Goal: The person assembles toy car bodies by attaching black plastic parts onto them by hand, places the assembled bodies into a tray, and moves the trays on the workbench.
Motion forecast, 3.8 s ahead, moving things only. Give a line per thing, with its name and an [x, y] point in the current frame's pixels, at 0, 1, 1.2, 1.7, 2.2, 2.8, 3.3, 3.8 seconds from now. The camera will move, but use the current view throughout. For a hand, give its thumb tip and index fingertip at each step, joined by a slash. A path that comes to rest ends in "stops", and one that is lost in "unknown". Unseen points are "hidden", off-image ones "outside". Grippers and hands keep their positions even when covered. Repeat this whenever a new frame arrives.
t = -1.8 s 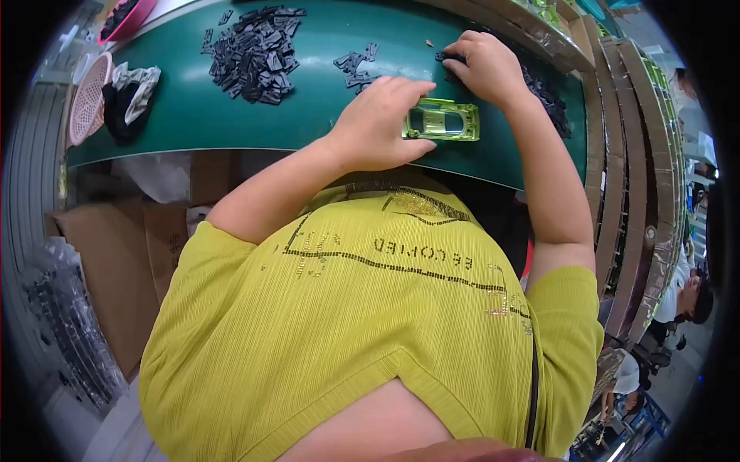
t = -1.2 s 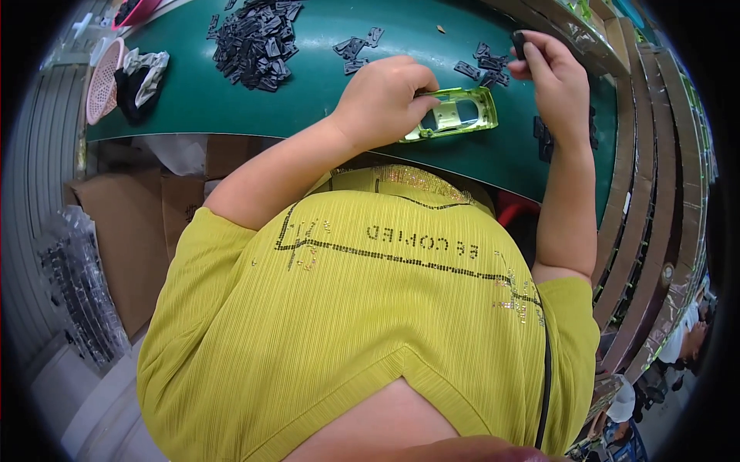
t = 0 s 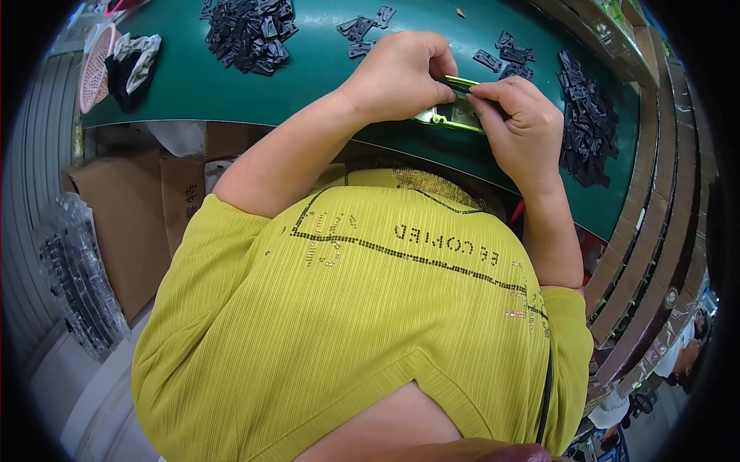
green toy car body: [453, 107] [460, 107] [460, 106] [463, 106] [470, 115] [468, 115] [457, 108] [458, 111]
black plastic door panel: [384, 16] [384, 16] [384, 16] [384, 16] [384, 16] [402, 19] [463, 102] [454, 121]
left hand: [449, 93]/[445, 74] [449, 87]/[448, 73] [449, 86]/[448, 72] [451, 86]/[452, 74] [462, 134]/[469, 79] [445, 133]/[455, 85] [437, 116]/[462, 75] [436, 118]/[463, 80]
right hand: [478, 98]/[479, 92] [484, 94]/[490, 87] [481, 91]/[486, 86] [479, 90]/[490, 88] [490, 103]/[496, 97] [412, 26]/[410, 13] [487, 112]/[485, 102] [480, 128]/[473, 121]

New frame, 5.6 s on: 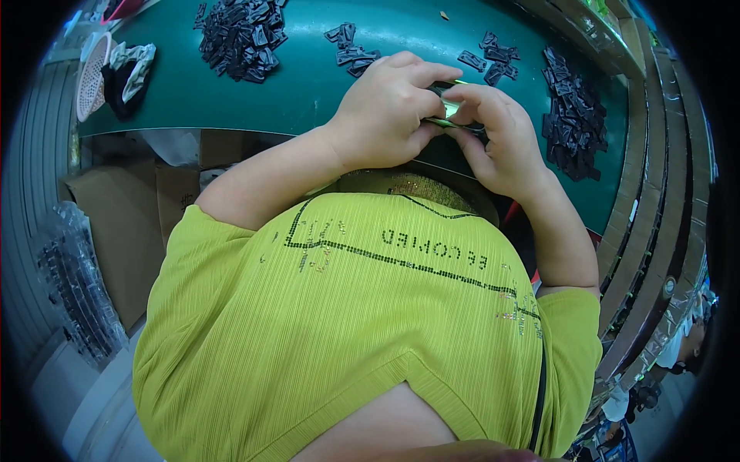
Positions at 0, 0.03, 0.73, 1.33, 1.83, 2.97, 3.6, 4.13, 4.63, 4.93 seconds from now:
green toy car body: [449, 106] [449, 105] [491, 49] [484, 115] [480, 97] [481, 102] [481, 105] [489, 60] [475, 19] [487, 27]
left hand: [434, 125]/[435, 115] [434, 124]/[436, 113] [477, 72]/[471, 46] [476, 46]/[496, 48] [457, 31]/[486, 39] [460, 34]/[483, 41] [466, 37]/[485, 41] [456, 8]/[470, 7] outside outside
right hand: [457, 131]/[445, 93] [459, 129]/[446, 90] [510, 64]/[496, 23] [497, 77]/[497, 62] [498, 61]/[497, 48] [502, 65]/[499, 53] [501, 70]/[503, 63] [532, 39]/[527, 25] [466, 72]/[461, 52] [485, 51]/[456, 60]

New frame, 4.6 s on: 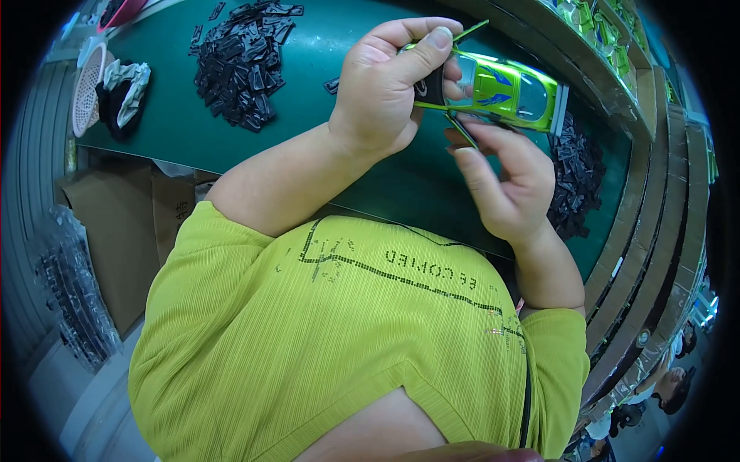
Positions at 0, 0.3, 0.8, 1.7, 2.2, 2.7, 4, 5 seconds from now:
green toy car body: [486, 88] [497, 98] [498, 89] [485, 94] [475, 120] [514, 96] hidden hidden
green toy car body: hidden hidden hidden hidden hidden hidden [517, 158] [462, 190]
left hand: [439, 34]/[456, 28] [459, 54]/[474, 38] [456, 52]/[471, 35] [444, 50]/[461, 48] [460, 65]/[471, 70] [452, 68]/[451, 20] [468, 178]/[510, 81] [442, 160]/[454, 144]
right hand: [466, 146]/[465, 122] [490, 118]/[458, 127] [488, 118]/[481, 146] [470, 136]/[481, 129] [467, 140]/[488, 89] [592, 128]/[578, 99] [550, 148]/[557, 142] [533, 168]/[529, 146]

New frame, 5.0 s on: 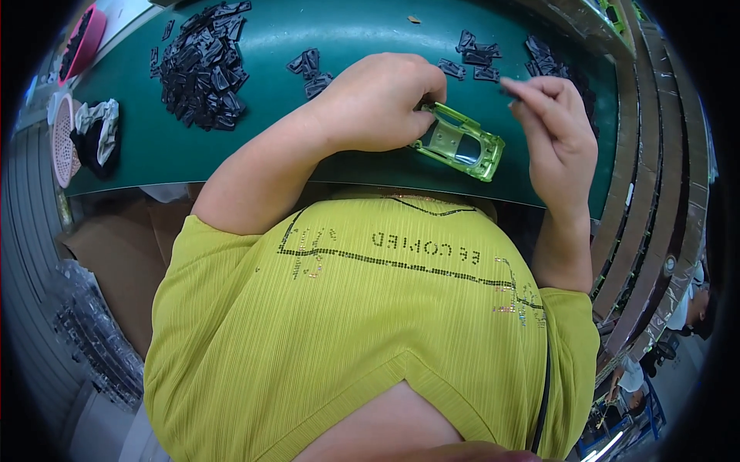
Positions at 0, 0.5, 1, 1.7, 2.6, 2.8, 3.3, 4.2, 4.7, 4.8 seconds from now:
green toy car body: [453, 141] [441, 132] [440, 131] [440, 129] [454, 132] [454, 129] [462, 133] [471, 135] [460, 141] [460, 142]
black plastic door panel: [510, 89] [449, 115] [447, 113] [446, 106] hidden hidden hidden hidden hidden hidden
black plastic door panel: hidden hidden hidden hidden [349, 88] [353, 87] [396, 42] [507, 99] [454, 146] [453, 148]
left hand: [425, 114]/[433, 97] [429, 114]/[432, 101] [433, 115]/[432, 102] [431, 106]/[430, 94] [430, 152]/[433, 139] [430, 149]/[431, 139] [430, 145]/[429, 128] [455, 140]/[473, 90] [432, 148]/[469, 109] [434, 150]/[469, 111]
right hand: [520, 102]/[510, 80] [468, 126]/[470, 120] [465, 123]/[469, 120] [462, 117]/[469, 113] [371, 74]/[363, 62] [372, 79]/[368, 65] [412, 46]/[402, 37] [506, 102]/[500, 81] [476, 152]/[471, 145] [478, 155]/[471, 149]

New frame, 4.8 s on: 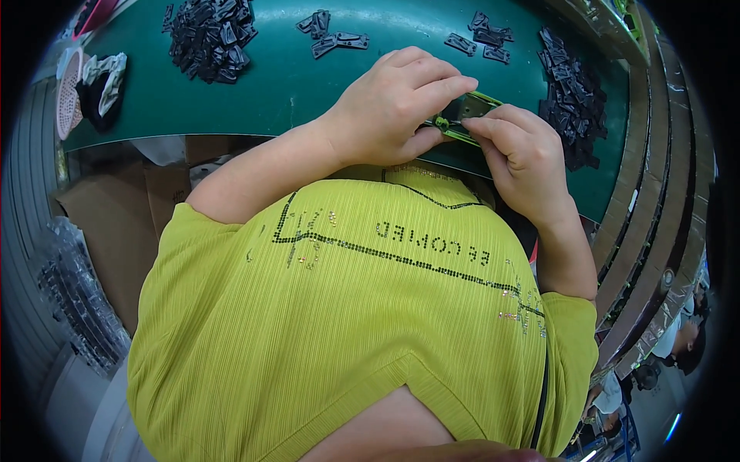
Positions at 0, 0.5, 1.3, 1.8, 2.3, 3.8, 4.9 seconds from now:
green toy car body: [465, 117] [463, 113] [462, 108] [459, 107] [467, 90] [484, 78] [485, 84]
left hand: [437, 124]/[476, 85] [439, 125]/[461, 98] [431, 123]/[436, 116] [431, 123]/[436, 117] [447, 102]/[448, 94] [463, 0]/[461, 23] [483, 15]/[475, 35]
right hand: [482, 133]/[475, 125] [482, 136]/[474, 125] [474, 126]/[473, 120] [467, 133]/[469, 109] [482, 116]/[477, 76] [511, 46]/[512, 32] [494, 53]/[499, 41]

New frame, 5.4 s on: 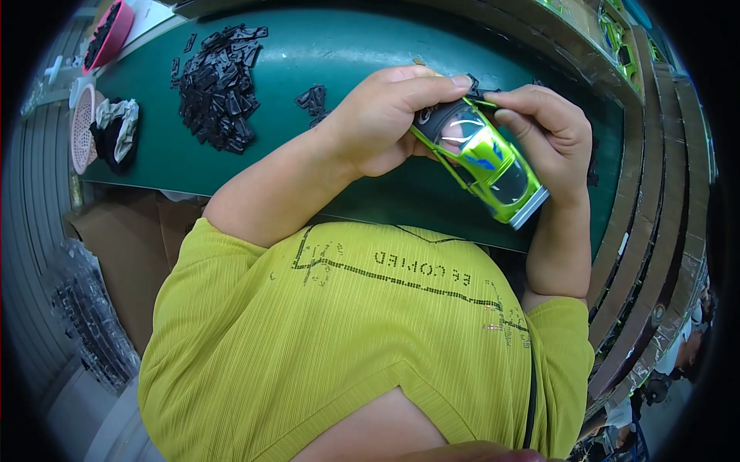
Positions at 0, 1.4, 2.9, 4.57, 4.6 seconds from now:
green toy car body: [476, 156] [475, 78] [484, 80] [449, 63] [450, 63]
left hand: [462, 82]/[465, 102] [417, 31]/[424, 52] [409, 34]/[422, 55] [395, 15]/[408, 27] [396, 16]/[408, 28]
right hand: [497, 113]/[488, 99] [459, 105]/[453, 137] [475, 100]/[445, 100] [456, 115]/[472, 109] [456, 117]/[472, 110]

